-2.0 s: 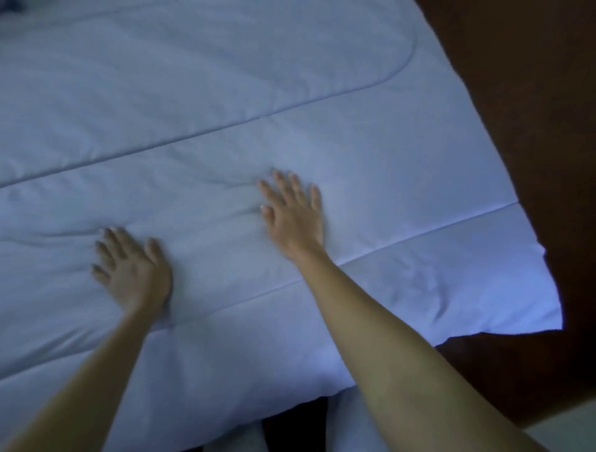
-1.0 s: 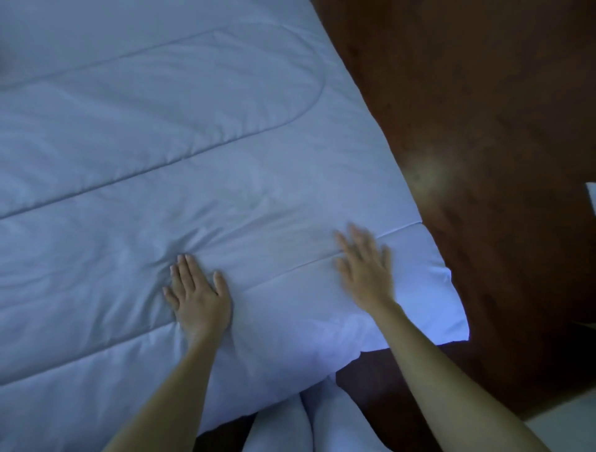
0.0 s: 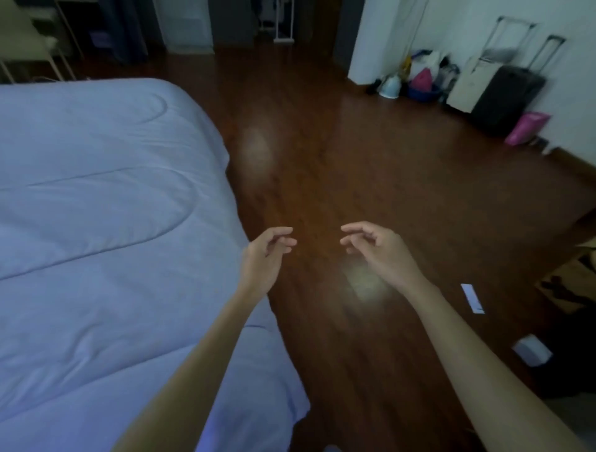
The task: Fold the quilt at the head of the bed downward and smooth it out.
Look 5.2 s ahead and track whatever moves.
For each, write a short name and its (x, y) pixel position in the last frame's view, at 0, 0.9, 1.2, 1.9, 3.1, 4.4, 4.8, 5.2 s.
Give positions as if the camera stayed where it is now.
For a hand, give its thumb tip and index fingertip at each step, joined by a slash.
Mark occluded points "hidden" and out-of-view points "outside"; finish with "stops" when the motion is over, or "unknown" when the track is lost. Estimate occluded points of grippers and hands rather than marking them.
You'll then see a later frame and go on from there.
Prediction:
left hand: (280, 239)/(293, 230) (158, 225)/(146, 221) (169, 238)/(149, 240) (166, 233)/(152, 251) (148, 180)/(133, 188) (158, 103)/(149, 107) (104, 139)/(88, 143) (128, 140)/(122, 149)
right hand: (353, 236)/(339, 231) (243, 177)/(233, 179) (196, 194)/(188, 195) (170, 193)/(155, 191) (144, 148)/(132, 146) (162, 91)/(158, 89) (122, 116)/(114, 121) (124, 98)/(113, 96)

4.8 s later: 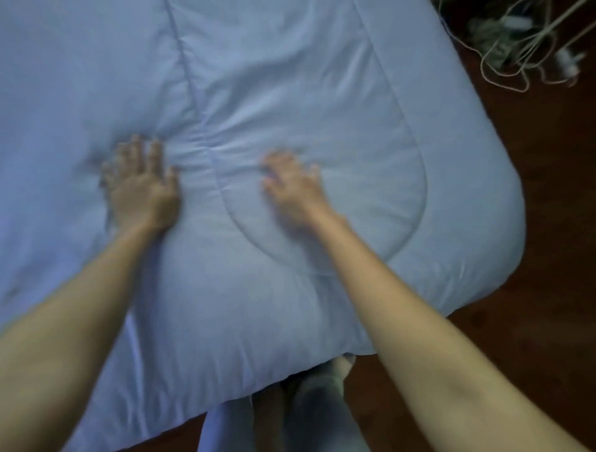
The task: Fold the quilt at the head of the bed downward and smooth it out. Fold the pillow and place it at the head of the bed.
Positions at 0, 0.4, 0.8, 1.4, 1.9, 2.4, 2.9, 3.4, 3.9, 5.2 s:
left hand: (172, 164)/(151, 138) (191, 212)/(149, 209) (493, 229)/(487, 199) (291, 276)/(255, 280) (513, 247)/(488, 215) outside outside outside outside (436, 153)/(420, 180)
right hand: (266, 179)/(270, 161) (394, 154)/(395, 129) (505, 199)/(492, 202) (444, 256)/(432, 235) (537, 235)/(527, 224) outside outside outside outside (382, 10)/(367, 16)

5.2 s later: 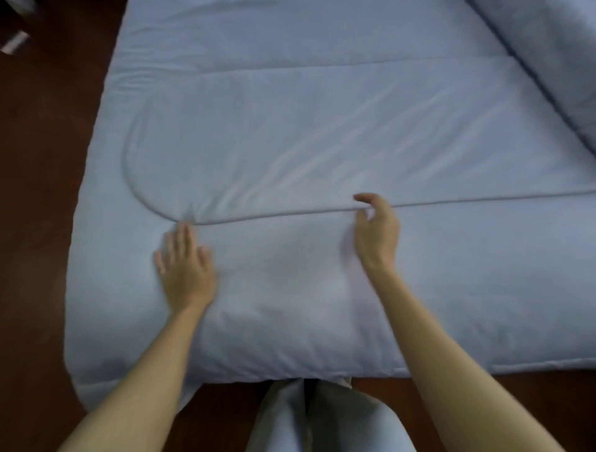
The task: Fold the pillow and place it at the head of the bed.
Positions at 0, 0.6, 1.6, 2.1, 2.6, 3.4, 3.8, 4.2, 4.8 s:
left hand: (200, 250)/(184, 231) (358, 235)/(334, 222) (372, 250)/(340, 245) (525, 273)/(491, 239) (511, 229)/(474, 222) outside/(586, 222) outside outside outside
right hand: (363, 217)/(357, 200) (468, 242)/(473, 215) (498, 252)/(488, 223) outside outside outside outside outside outside

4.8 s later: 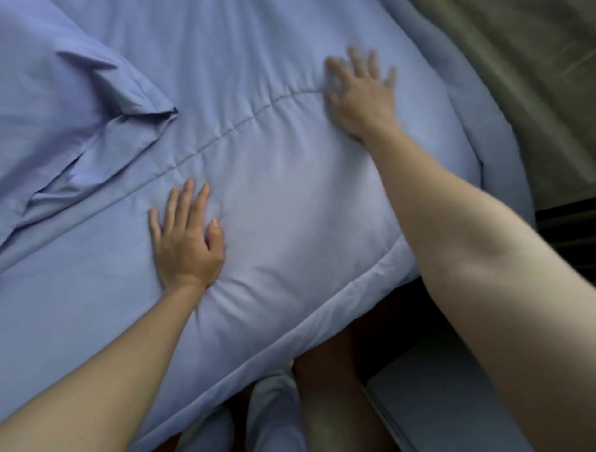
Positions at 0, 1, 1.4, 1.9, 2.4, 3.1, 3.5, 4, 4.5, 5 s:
lavender pillow: (56, 107) (56, 107) outside outside outside (18, 268) stops
left hand: (213, 220)/(200, 185) (63, 319)/(32, 297) outside outside outside outside outside outside outside outside
right hand: (333, 90)/(338, 61) (309, 202)/(325, 172) (79, 79)/(100, 50) outside/(20, 95) (81, 434)/(97, 408) outside outside outside outside outside

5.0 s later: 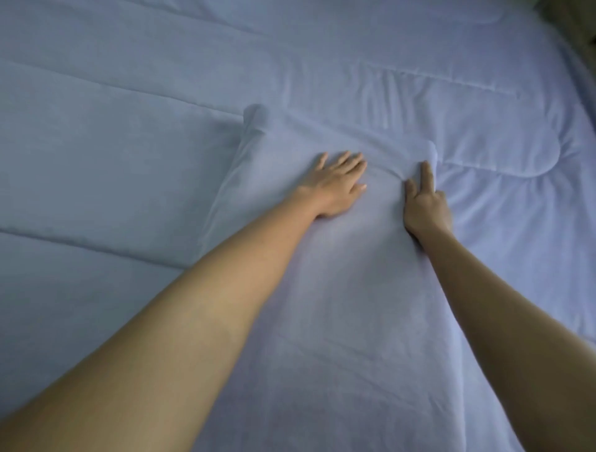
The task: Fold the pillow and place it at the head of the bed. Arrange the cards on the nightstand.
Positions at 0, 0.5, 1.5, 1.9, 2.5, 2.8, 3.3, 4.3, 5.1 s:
lavender pillow: (335, 270) (324, 286) (338, 322) (567, 297) outside outside outside outside outside
left hand: (362, 184)/(363, 158) (257, 203)/(234, 179) (245, 321)/(227, 330) (488, 313)/(451, 316) outside outside outside outside unknown
right hand: (410, 180)/(424, 163) (415, 220)/(434, 219) (467, 344)/(466, 356) outside outside outside outside unknown

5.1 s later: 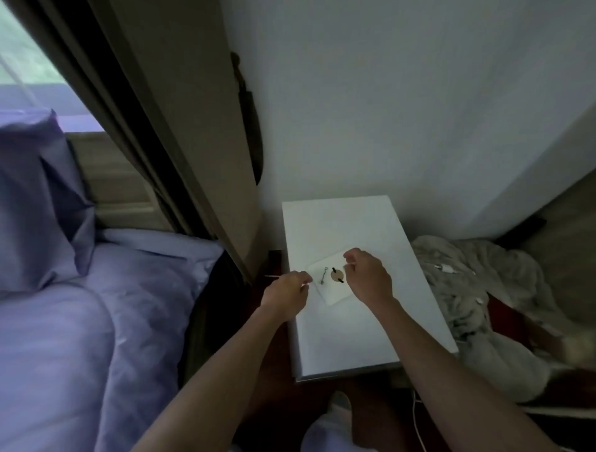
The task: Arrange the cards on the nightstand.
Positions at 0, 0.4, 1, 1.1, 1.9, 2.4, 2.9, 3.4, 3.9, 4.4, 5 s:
white picture card with stand: (337, 276) (337, 276) (341, 274) (341, 273) (351, 211) (371, 106) (361, 124) (363, 130) (379, 143) (384, 176) (357, 231)
left hand: (309, 285)/(315, 277) (347, 305)/(342, 304) (347, 297)/(352, 294) (347, 299)/(352, 293) (330, 214)/(324, 211) (342, 115)/(326, 85) (338, 127)/(321, 97) (338, 138)/(329, 103) (368, 158)/(358, 142) (390, 203)/(377, 187) (329, 221)/(326, 219)
right hand: (353, 261)/(348, 254) (359, 264)/(352, 258) (343, 262)/(335, 250) (342, 261)/(336, 252) (370, 204)/(367, 202) (399, 108)/(408, 90) (359, 179)/(363, 134) (383, 166)/(364, 132) (395, 109)/(383, 120) (405, 160)/(390, 160) (375, 205)/(372, 201)

